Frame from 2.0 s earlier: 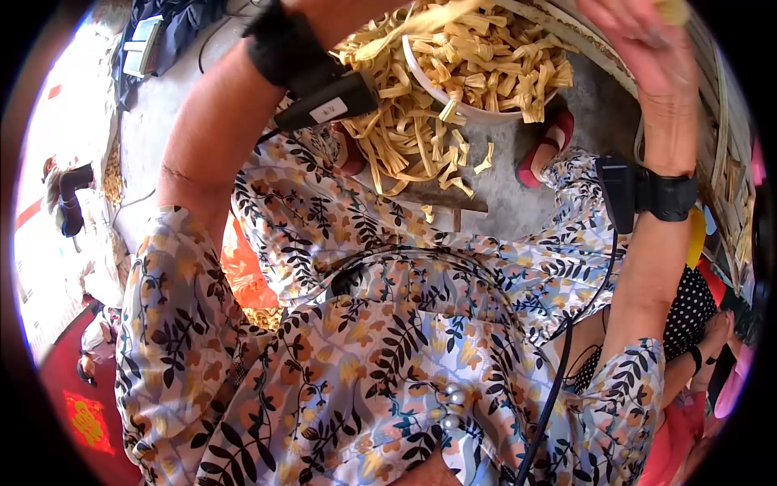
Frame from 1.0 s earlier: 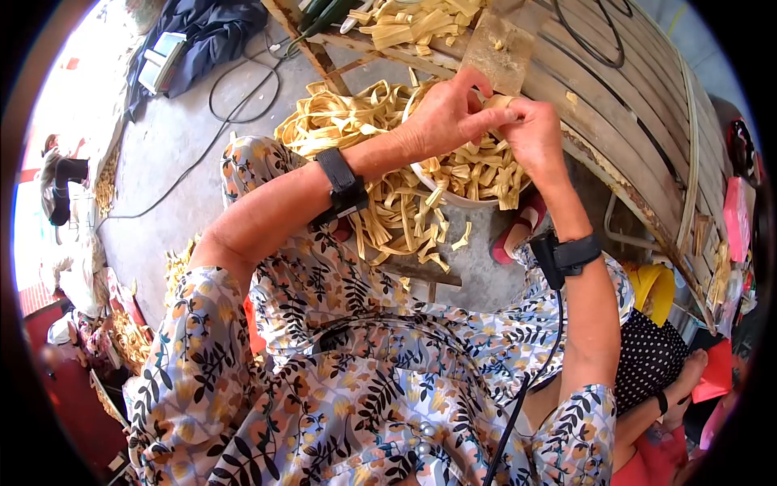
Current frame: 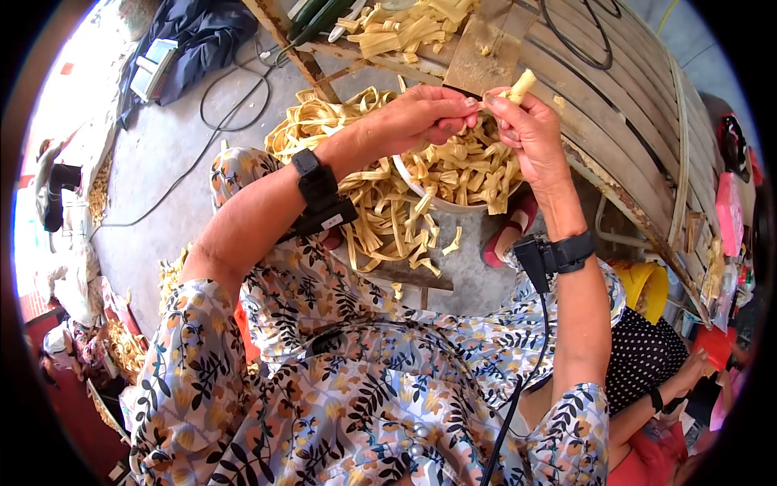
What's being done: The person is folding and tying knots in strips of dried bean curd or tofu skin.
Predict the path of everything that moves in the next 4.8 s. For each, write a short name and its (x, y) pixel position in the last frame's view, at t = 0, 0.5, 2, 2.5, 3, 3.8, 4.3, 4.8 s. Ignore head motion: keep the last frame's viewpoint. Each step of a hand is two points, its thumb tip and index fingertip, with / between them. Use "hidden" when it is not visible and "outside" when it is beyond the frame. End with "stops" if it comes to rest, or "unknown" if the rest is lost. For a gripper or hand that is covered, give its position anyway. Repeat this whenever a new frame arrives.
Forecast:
long tofu skin strip: (498, 100) (502, 68) hidden hidden hidden (413, 87) (434, 94) (446, 75)
short knotted tofu skin piece: (430, 233) (430, 233) (430, 233) (423, 251) (420, 260) (386, 191) (477, 115) (486, 104)
left hand: (473, 102)/(475, 125) (471, 70)/(468, 82) unknown
right hand: (495, 100)/(489, 99) (541, 59)/(536, 67) unknown

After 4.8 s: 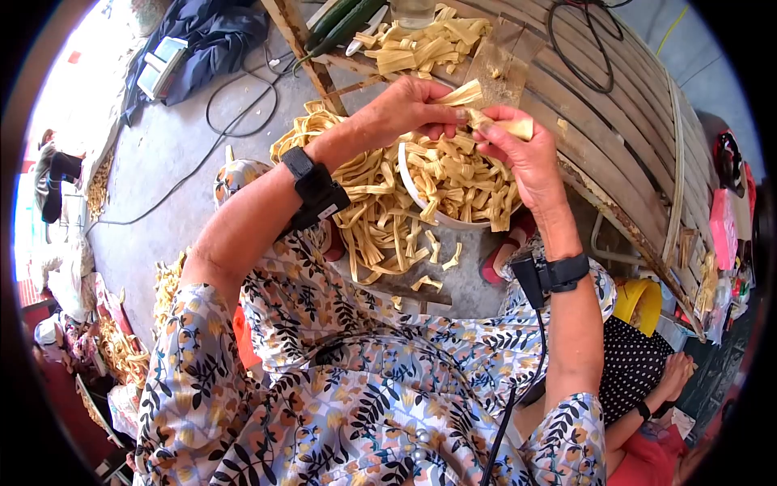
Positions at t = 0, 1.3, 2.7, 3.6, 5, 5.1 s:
long tofu skin strip: (461, 95) (468, 102) (471, 105) (471, 108) (472, 12) (474, 9)
short knotted tofu skin piece: (498, 124) (493, 116) (502, 115) (515, 110) (512, 48) (512, 45)
left hand: (466, 115)/(457, 128) (476, 126)/(468, 138) (488, 127)/(482, 129) (497, 122)/(493, 133) (498, 30)/(493, 34) (500, 30)/(495, 31)
right hand: (492, 124)/(486, 112) (497, 117)/(488, 117) (505, 111)/(498, 107) (523, 104)/(515, 100) (531, 59)/(527, 57) (530, 54)/(527, 52)

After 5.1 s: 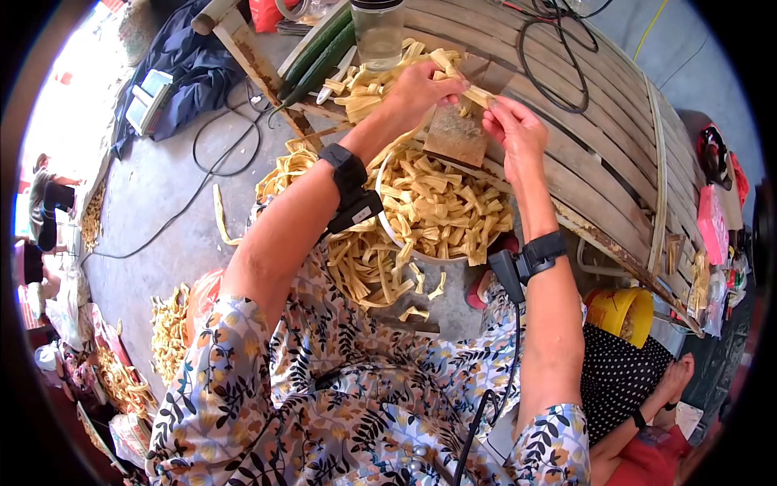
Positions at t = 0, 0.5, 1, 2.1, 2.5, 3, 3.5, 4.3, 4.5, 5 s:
long tofu skin strip: (442, 63) (443, 64) (434, 73) (429, 186) (438, 168) (457, 187) (490, 243) (466, 176) stops
left hand: (466, 83)/(462, 83) (465, 83)/(463, 80) (457, 85)/(452, 83) (454, 157)/(466, 159) (440, 136)/(452, 134) (436, 203)/(447, 195) (491, 227)/(485, 226) (452, 164)/(459, 174) (458, 183)/(449, 189) (450, 179)/(452, 194)
right hand: (495, 101)/(493, 99) (492, 94)/(490, 93) (499, 103)/(497, 103) (444, 196)/(444, 191) (438, 177)/(437, 178) (469, 189)/(474, 197) (469, 230)/(449, 228) (458, 180)/(462, 171) (451, 188)/(452, 187) (501, 166)/(499, 160)

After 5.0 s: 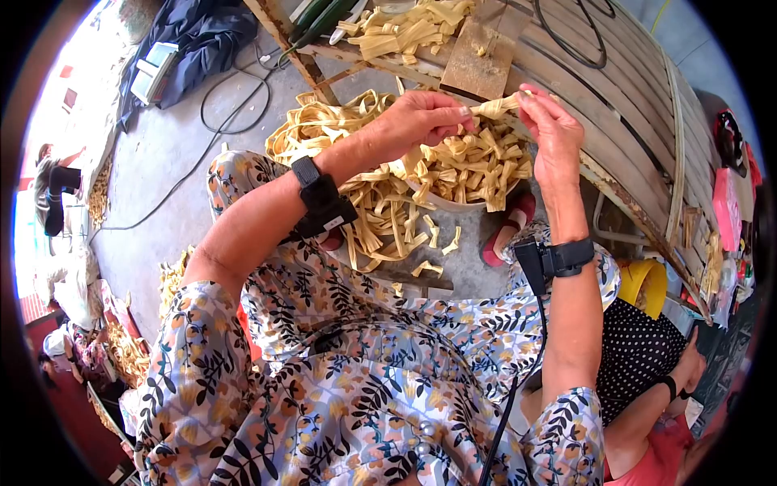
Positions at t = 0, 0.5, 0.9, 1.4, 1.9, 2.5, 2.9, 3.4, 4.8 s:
long tofu skin strip: (490, 109) (483, 109) (493, 38) (482, 27) (482, 88) (491, 129) (493, 131) (474, 123) (487, 104)
left hand: (467, 106)/(469, 125) (464, 106)/(460, 129) (463, 34)/(461, 42) (458, 22)/(454, 29) (468, 94)/(469, 85) (476, 130)/(488, 120) (466, 114)/(458, 122) (477, 116)/(496, 135) (469, 105)/(464, 125)
right hand: (524, 97)/(521, 92) (497, 103)/(493, 99) (532, 42)/(526, 44) (512, 36)/(508, 42) (507, 93)/(510, 77) (488, 106)/(485, 113) (493, 141)/(463, 155) (465, 123)/(464, 106) (525, 86)/(520, 83)

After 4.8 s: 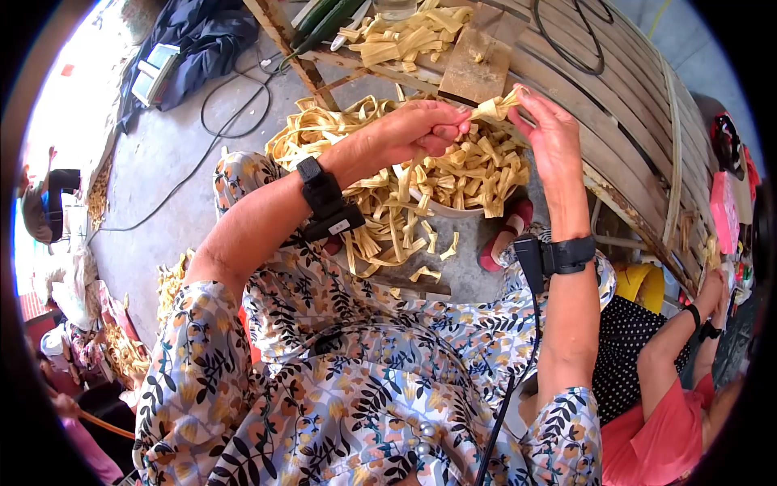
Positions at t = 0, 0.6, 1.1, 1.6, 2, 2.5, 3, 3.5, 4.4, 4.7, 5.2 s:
long tofu skin strip: (486, 111) (482, 115) (481, 115) (477, 70) (487, 24) (489, 24) (467, 54) (484, 106) (474, 121) (488, 107) (484, 111)
left hand: (468, 112)/(463, 131) (465, 115)/(461, 136) (464, 115)/(460, 136) (449, 65)/(445, 82) (463, 19)/(459, 27) (467, 17)/(464, 27) (458, 56)/(459, 65) (461, 106)/(464, 112) (469, 129)/(482, 155) (469, 101)/(475, 112) (479, 106)/(467, 109)
right hand: (523, 92)/(518, 90) (506, 94)/(494, 103) (480, 110)/(477, 110) (523, 66)/(508, 69) (530, 31)/(521, 33) (533, 32)/(525, 35) (506, 78)/(509, 73) (505, 116)/(500, 96) (461, 123)/(457, 103) (477, 110)/(483, 94) (472, 111)/(470, 117)

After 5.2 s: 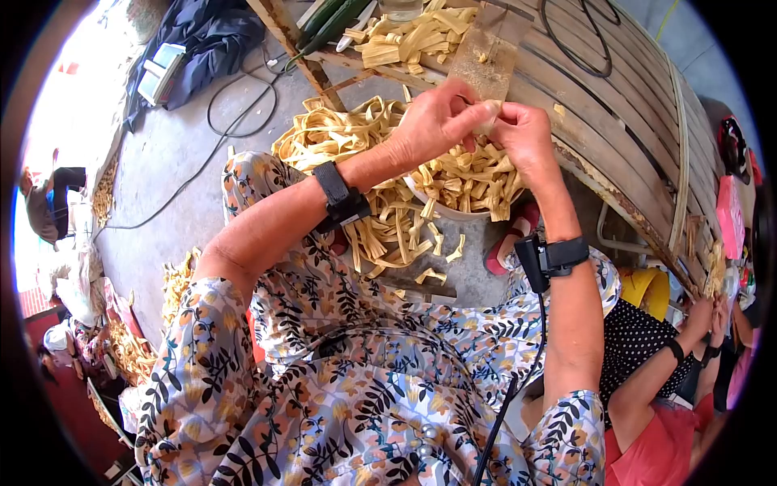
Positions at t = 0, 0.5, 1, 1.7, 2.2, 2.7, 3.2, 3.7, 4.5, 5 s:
long tofu skin strip: (492, 115) (499, 105) (480, 111) (483, 96) (488, 45) (489, 30) (424, 95) (448, 119) (480, 124) (460, 138)
left hand: (487, 110)/(475, 113) (487, 108)/(488, 125) (466, 108)/(462, 125) (472, 97)/(470, 117) (473, 39)/(468, 52) (475, 26)/(471, 37) (456, 33)/(458, 45) (483, 92)/(486, 115) (463, 105)/(481, 145) (450, 140)/(452, 139)
right hand: (479, 115)/(477, 121) (539, 90)/(535, 86) (505, 101)/(499, 100) (499, 87)/(496, 92) (527, 50)/(524, 54) (523, 38)/(521, 42) (531, 68)/(529, 75) (494, 101)/(487, 90) (493, 126)/(491, 122) (470, 128)/(475, 135)

